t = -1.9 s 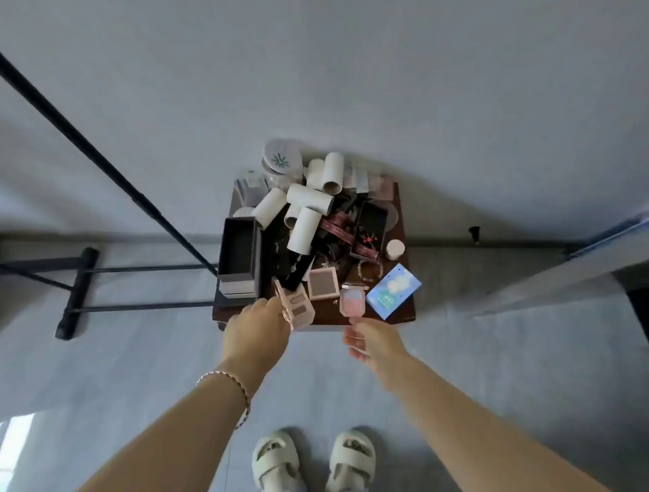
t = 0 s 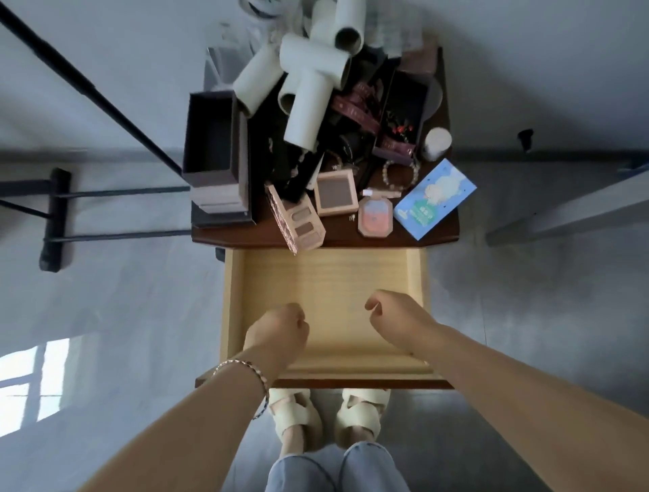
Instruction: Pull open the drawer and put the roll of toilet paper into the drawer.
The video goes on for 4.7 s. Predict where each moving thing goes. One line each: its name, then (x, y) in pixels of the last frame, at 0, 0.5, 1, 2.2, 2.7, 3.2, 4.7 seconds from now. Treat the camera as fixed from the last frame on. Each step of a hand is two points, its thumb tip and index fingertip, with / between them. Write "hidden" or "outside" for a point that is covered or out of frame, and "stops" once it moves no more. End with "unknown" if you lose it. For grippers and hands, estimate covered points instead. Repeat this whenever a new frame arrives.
white paper roll: (307, 110) (307, 110) (304, 99) (298, 70) (244, 301) (256, 272) (251, 264)
white paper roll: (290, 93) (290, 93) (290, 93) (338, 88) (265, 309) (278, 284) (268, 259)
white paper roll: (314, 59) (314, 59) (305, 55) (383, 60) (289, 308) (303, 280) (294, 263)
left hand: (300, 317)/(301, 316) (300, 95)/(277, 75) (314, 117)/(288, 108) (329, 56)/(318, 65) (261, 300)/(251, 287) (273, 271)/(259, 279) (225, 271)/(230, 273)
right hand: (377, 307)/(364, 301) (356, 95)/(352, 87) (309, 64)/(317, 41) (362, 73)/(362, 69) (268, 314)/(285, 300) (289, 287)/(299, 283) (259, 268)/(250, 263)

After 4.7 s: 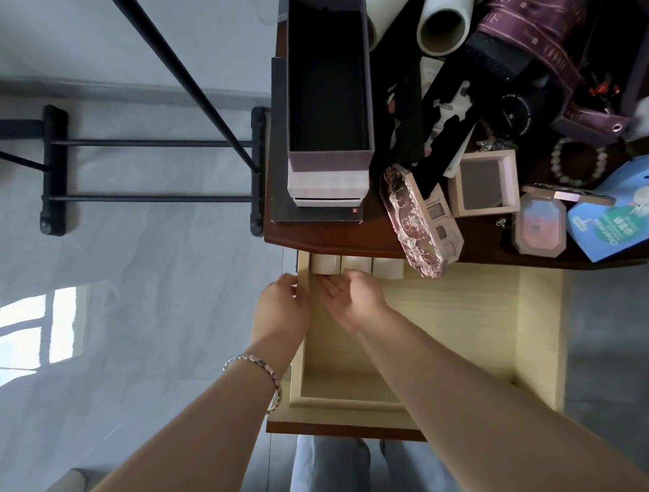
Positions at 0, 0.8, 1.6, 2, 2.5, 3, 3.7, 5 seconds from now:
white paper roll: (383, 18) (383, 18) outside outside (564, 71) (633, 354) (388, 329) (482, 275)
white paper roll: (445, 22) (445, 22) outside outside outside (582, 313) (410, 269) (422, 270)
white paper roll: outside outside outside outside outside outside hidden (445, 273)
left hand: (299, 277)/(300, 276) outside outside outside outside outside/(644, 323) (403, 305)/(385, 298) (398, 298)/(408, 268)
right hand: (340, 273)/(325, 264) (593, 58)/(561, 58) outside outside outside outside/(627, 362) (412, 261)/(415, 267) (468, 254)/(500, 253)

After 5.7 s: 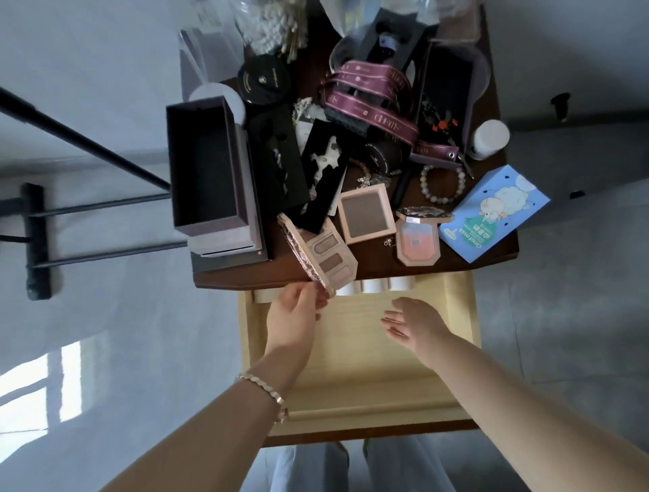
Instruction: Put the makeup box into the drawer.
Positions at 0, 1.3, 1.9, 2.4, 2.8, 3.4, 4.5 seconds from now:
rose-gold eyeshadow palette: (320, 256) (408, 330) (431, 296) (434, 284) hidden hidden (446, 282)
pink blush compact: (418, 239) (418, 239) (418, 239) (418, 239) (418, 239) (424, 292) (431, 284)
left hand: (312, 285)/(323, 285) (404, 379)/(373, 330) (372, 302)/(409, 271) (366, 301)/(405, 273) (384, 305)/(393, 275) (387, 271)/(422, 284) (384, 296)/(414, 270)
right hand: (392, 306)/(390, 302) (410, 335)/(409, 315) (426, 310)/(421, 312) (427, 303)/(429, 290) (441, 254)/(443, 219) (464, 279)/(443, 258) (442, 288)/(437, 286)

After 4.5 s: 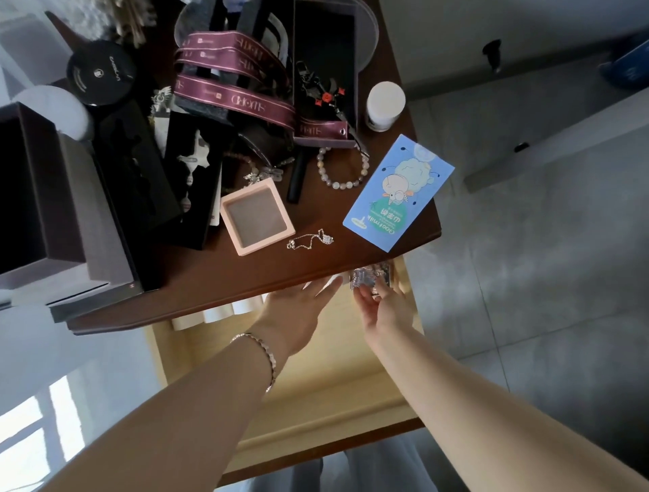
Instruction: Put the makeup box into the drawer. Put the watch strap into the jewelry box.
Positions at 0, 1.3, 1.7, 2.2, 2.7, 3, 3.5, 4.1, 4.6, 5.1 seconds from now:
open dark jewelry box: (32, 195) (32, 195) (32, 195) (13, 168) outside outside (41, 175) (118, 160) (19, 125) outside
black card with silver jewelry: (137, 170) (137, 170) (137, 170) (137, 170) (129, 152) (144, 170) (109, 130) hidden hidden hidden
black foam insert: (228, 56) (228, 56) (228, 56) (228, 56) (228, 56) (228, 56) (228, 56) outside outside outside
left hand: (312, 301)/(341, 265) (301, 306)/(335, 273) (246, 299)/(257, 299) (59, 180)/outside outside outside (53, 126)/(82, 161) (129, 138)/(129, 156) (54, 122)/(74, 135) (28, 121)/(93, 154)
right hand: (375, 280)/(373, 277) (370, 288)/(361, 269) (334, 294)/(311, 287) (148, 194)/(161, 189) (134, 181)/(164, 174) (161, 191)/(167, 187) (128, 141)/(108, 166) outside/(236, 12) outside (87, 121)/(123, 100)

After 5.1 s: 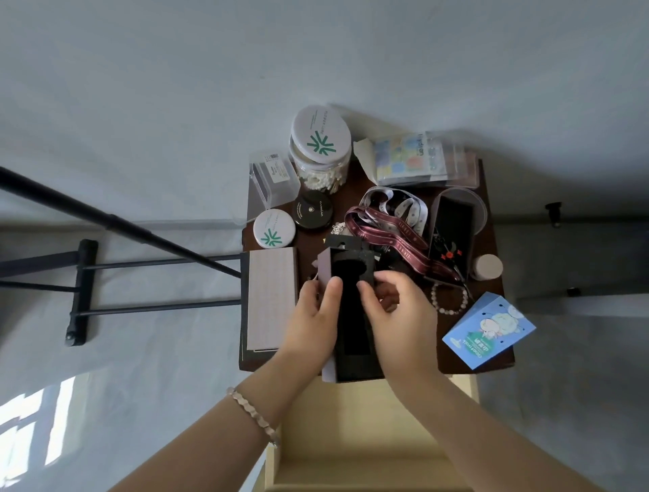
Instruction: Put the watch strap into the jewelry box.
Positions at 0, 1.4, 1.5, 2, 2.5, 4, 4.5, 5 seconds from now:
open dark jewelry box: (347, 317) (268, 279) (270, 287) stops
black foam insert: (354, 306) (275, 289) (269, 287) stops
maroon printed strap: (390, 236) (389, 230) (414, 241) (444, 249) (397, 263) (456, 368) (430, 336) (414, 350)
left hand: (334, 274)/(335, 281) (294, 277)/(272, 234) (353, 286)/(338, 249) (412, 273)/(436, 326) (365, 226)/(396, 230) (477, 324)/(441, 305) (432, 293)/(447, 300) (401, 265)/(416, 271)
right hand: (362, 280)/(373, 268) (404, 239)/(397, 242) (420, 227)/(407, 226) (468, 241)/(490, 232) (426, 279)/(413, 272) (416, 319)/(423, 347) (431, 322)/(402, 333) (413, 336)/(408, 357)

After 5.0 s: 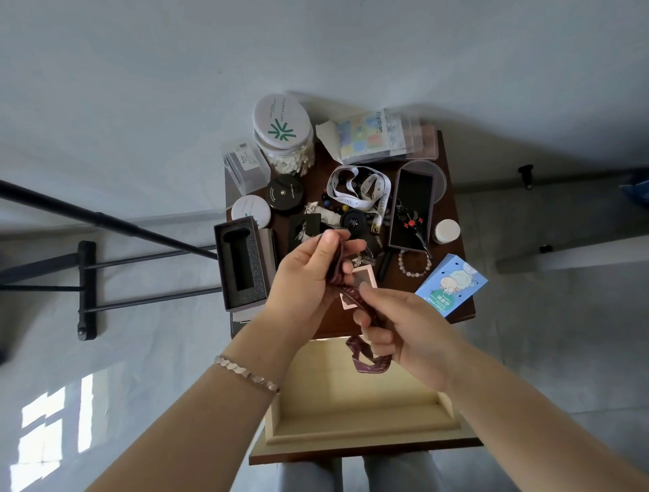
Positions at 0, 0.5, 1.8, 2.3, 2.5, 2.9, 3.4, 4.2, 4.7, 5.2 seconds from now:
maroon printed strap: (353, 299) (378, 326) (359, 315) (358, 328) (353, 334) (365, 298) (366, 320) (348, 306) (328, 317) (283, 295)
left hand: (338, 231)/(353, 235) (375, 311)/(380, 282) (353, 280)/(363, 284) (365, 355)/(355, 323) (361, 344)/(359, 307) (369, 307)/(373, 277) (362, 327)/(359, 310) (359, 310)/(364, 302) (341, 311)/(345, 338) (242, 266)/(218, 271)
right hand: (353, 288)/(348, 305) (359, 282)/(347, 313) (353, 310)/(351, 331) (345, 318)/(367, 335) (339, 327)/(355, 349) (366, 285)/(356, 298) (358, 285)/(373, 338) (358, 304)/(358, 302) (326, 306)/(317, 302) (288, 284)/(280, 277)

